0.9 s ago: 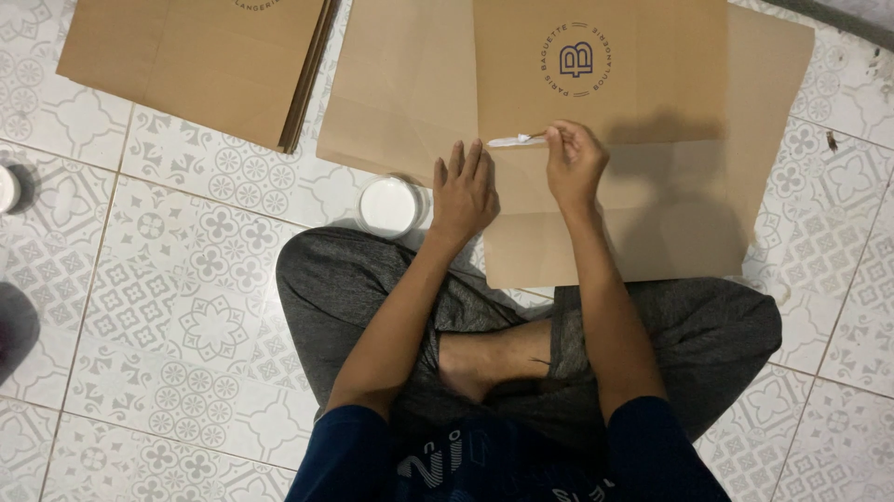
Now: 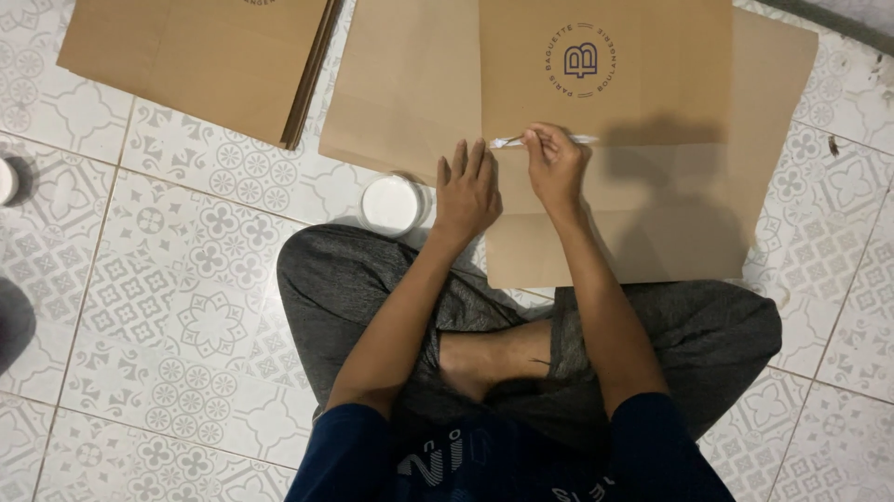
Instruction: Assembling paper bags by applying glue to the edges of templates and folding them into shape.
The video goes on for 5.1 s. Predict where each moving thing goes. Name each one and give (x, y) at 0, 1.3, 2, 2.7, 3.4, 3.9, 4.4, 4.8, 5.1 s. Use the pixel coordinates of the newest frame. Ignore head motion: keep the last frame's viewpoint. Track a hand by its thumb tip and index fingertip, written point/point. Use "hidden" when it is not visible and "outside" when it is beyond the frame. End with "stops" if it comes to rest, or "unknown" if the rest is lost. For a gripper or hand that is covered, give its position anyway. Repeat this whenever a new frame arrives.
small glue brush: (520, 139) (659, 137) (602, 133) (607, 136) (745, 139) (653, 141) (636, 140) (636, 142) (688, 147)
brown paper bag template with logo: (608, 138) (608, 138) (608, 138) (608, 138) (610, 136) (571, 142) (580, 142) stops
left hand: (490, 192)/(489, 152) (493, 195)/(491, 154) (494, 193)/(491, 154) (491, 194)/(490, 153) (534, 259)/(564, 241) (541, 293)/(550, 236) (557, 301)/(584, 234) stops
right hand: (531, 131)/(532, 124) (679, 135)/(678, 128) (615, 128)/(617, 128) (619, 128)/(618, 130) (783, 145)/(785, 144) (677, 142)/(685, 135) (651, 139)/(662, 128) (665, 139)/(675, 128) (710, 147)/(715, 136)

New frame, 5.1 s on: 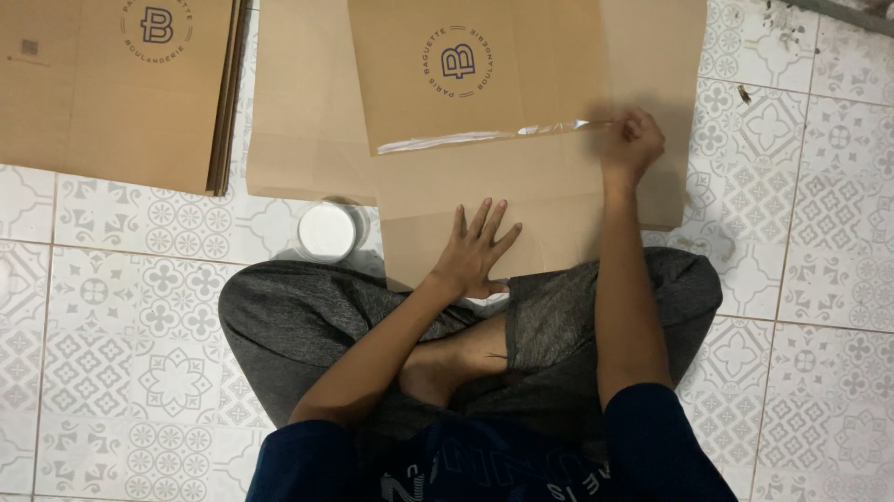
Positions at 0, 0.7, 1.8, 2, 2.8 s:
small glue brush: (603, 123) (571, 121) (558, 123) (582, 126) (550, 131)
right hand: (623, 120)/(626, 108) (595, 117)/(593, 106) (576, 119)/(575, 109) (599, 116)/(591, 119) (558, 127)/(561, 120)

